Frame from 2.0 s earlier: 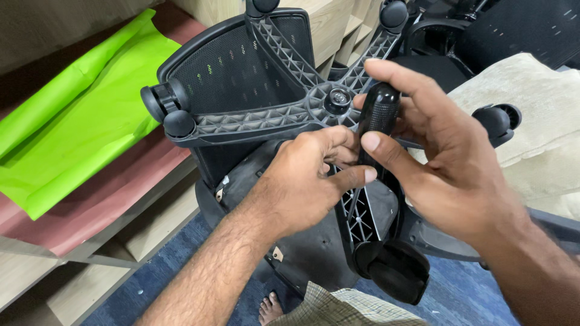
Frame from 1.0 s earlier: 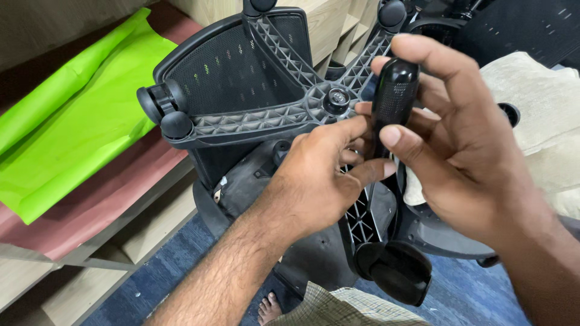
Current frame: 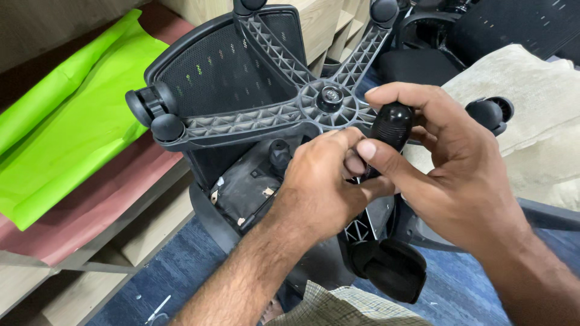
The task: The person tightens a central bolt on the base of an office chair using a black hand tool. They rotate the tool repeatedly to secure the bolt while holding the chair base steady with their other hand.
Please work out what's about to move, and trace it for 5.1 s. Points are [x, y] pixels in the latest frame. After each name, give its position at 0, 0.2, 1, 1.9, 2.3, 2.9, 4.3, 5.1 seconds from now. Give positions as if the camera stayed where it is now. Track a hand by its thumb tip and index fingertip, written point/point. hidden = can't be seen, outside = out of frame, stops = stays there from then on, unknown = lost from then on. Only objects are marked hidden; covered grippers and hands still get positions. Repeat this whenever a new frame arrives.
black-handled screwdriver: [386, 140] [394, 137] [398, 140] [401, 137] [407, 129] [416, 118] [386, 106] [355, 115]
left hand: [379, 193]/[356, 173] [394, 185]/[380, 145] [391, 177]/[394, 137] [414, 173]/[413, 138] [410, 177]/[395, 145] [413, 174]/[403, 150] [377, 157]/[376, 143] [353, 158]/[346, 138]
right hand: [367, 152]/[371, 103] [377, 143]/[377, 97] [381, 151]/[386, 96] [405, 148]/[392, 95] [404, 139]/[405, 87] [414, 126]/[413, 67] [374, 123]/[392, 41] [340, 129]/[342, 72]

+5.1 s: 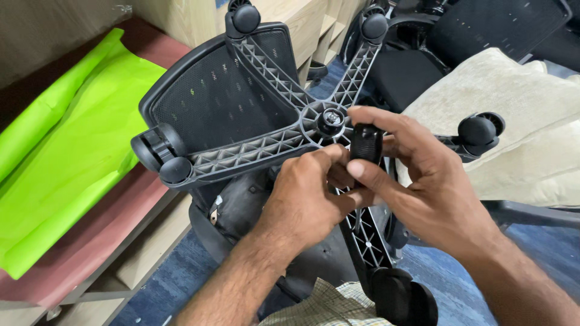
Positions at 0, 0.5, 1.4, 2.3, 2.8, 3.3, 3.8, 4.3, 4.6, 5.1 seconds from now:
black-handled screwdriver: [364, 155] [373, 155] [387, 165] [372, 175] [372, 168] [367, 166] [373, 165] [367, 167] [382, 164] [384, 161]
left hand: [364, 196]/[354, 173] [370, 195]/[369, 165] [403, 205]/[386, 175] [387, 209]/[361, 189] [386, 204]/[360, 193] [374, 204]/[369, 172] [382, 203]/[357, 192] [383, 206]/[362, 185] [380, 208]/[379, 188] [388, 214]/[374, 200]
right hand: [352, 172]/[350, 115] [365, 171]/[360, 127] [393, 185]/[376, 128] [375, 199]/[367, 145] [362, 189]/[352, 140] [361, 188]/[353, 117] [356, 184]/[357, 122] [358, 190]/[359, 135] [388, 179]/[379, 128] [371, 179]/[372, 124]

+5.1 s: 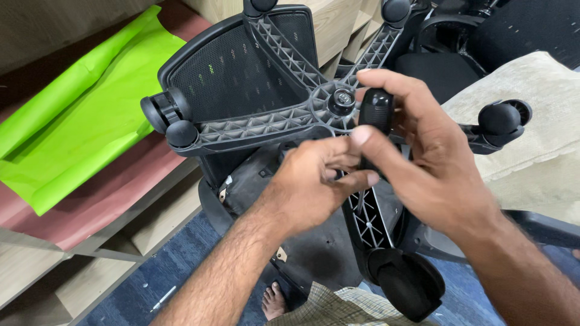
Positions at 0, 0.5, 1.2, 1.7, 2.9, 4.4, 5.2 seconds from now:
black-handled screwdriver: [373, 123] [383, 106] [377, 117] [366, 123] [374, 131] [387, 124] [399, 123]
left hand: [376, 182]/[366, 171] [396, 160]/[385, 155] [391, 169]/[367, 128] [381, 174]/[353, 166] [381, 186]/[347, 174] [388, 165]/[376, 147] [417, 164]/[402, 133]
right hand: [355, 137]/[360, 76] [377, 124]/[385, 51] [364, 127]/[365, 81] [349, 141]/[350, 80] [357, 141]/[360, 94] [372, 129]/[375, 89] [401, 132]/[385, 82]

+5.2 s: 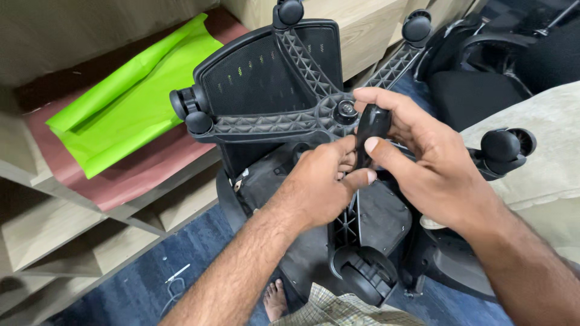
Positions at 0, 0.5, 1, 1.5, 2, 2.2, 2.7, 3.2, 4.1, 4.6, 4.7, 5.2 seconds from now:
black-handled screwdriver: [370, 136] [368, 131] [368, 134] [355, 135] [350, 133] [355, 140] [362, 136] [362, 135] [359, 136] [363, 113] [360, 114] [344, 132]
left hand: [381, 176]/[378, 147] [378, 172]/[373, 142] [372, 179]/[368, 156] [355, 175]/[360, 153] [352, 174]/[356, 142] [357, 182]/[353, 153] [373, 186]/[354, 167] [367, 182]/[349, 165] [361, 183]/[359, 159] [365, 163]/[364, 138] [363, 163]/[361, 140] [363, 168]/[344, 147]
right hand: [367, 144]/[359, 97] [373, 144]/[361, 94] [361, 143]/[355, 92] [351, 139]/[347, 93] [344, 143]/[338, 101] [334, 147]/[340, 107] [348, 147]/[347, 104] [347, 150]/[346, 101] [344, 154]/[346, 98] [349, 129]/[352, 72] [345, 130]/[347, 73] [329, 142]/[328, 96]

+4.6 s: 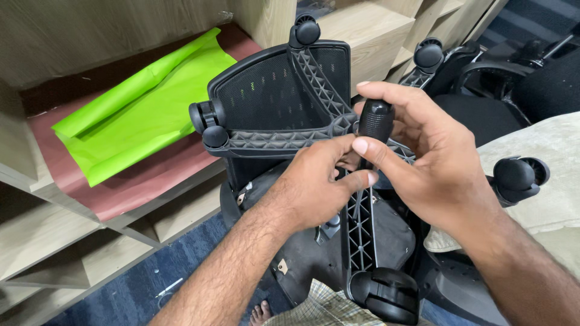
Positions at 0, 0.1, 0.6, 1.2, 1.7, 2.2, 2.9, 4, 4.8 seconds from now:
black-handled screwdriver: [372, 132] [370, 133] [353, 149] [352, 144] [357, 139] [351, 140] [357, 143] [366, 143] [364, 145]
left hand: [374, 180]/[372, 156] [372, 180]/[369, 158] [371, 185]/[352, 164] [358, 187]/[356, 158] [359, 181]/[354, 161] [357, 182]/[355, 157] [359, 184]/[355, 169] [374, 183]/[361, 154] [380, 191]/[351, 169]
right hand: [360, 147]/[365, 93] [356, 149]/[360, 94] [339, 159]/[340, 115] [340, 150]/[335, 109] [338, 148]/[345, 109] [335, 146]/[341, 108] [350, 153]/[348, 102] [367, 152]/[350, 112] [356, 161]/[349, 113]

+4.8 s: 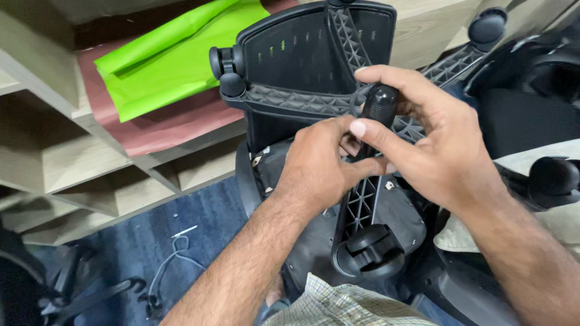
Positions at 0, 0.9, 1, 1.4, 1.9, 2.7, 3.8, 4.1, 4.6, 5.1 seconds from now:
black-handled screwdriver: [375, 118] [397, 96] [402, 94] [411, 108] [416, 125] [394, 137] [401, 135] [397, 136] [414, 142] [388, 132]
left hand: [384, 171]/[360, 145] [384, 137]/[382, 115] [390, 135]/[389, 113] [405, 152]/[399, 128] [390, 166]/[405, 135] [384, 173]/[380, 149] [382, 177]/[389, 143] [384, 171]/[385, 144] [403, 177]/[403, 150] [380, 166]/[377, 141]
right hand: [360, 132]/[361, 77] [385, 112]/[405, 53] [391, 112]/[412, 56] [400, 126]/[428, 63] [406, 129]/[416, 90] [386, 151]/[394, 99] [390, 142]/[393, 95] [371, 139]/[388, 97] [396, 144]/[407, 103] [368, 138]/[381, 86]

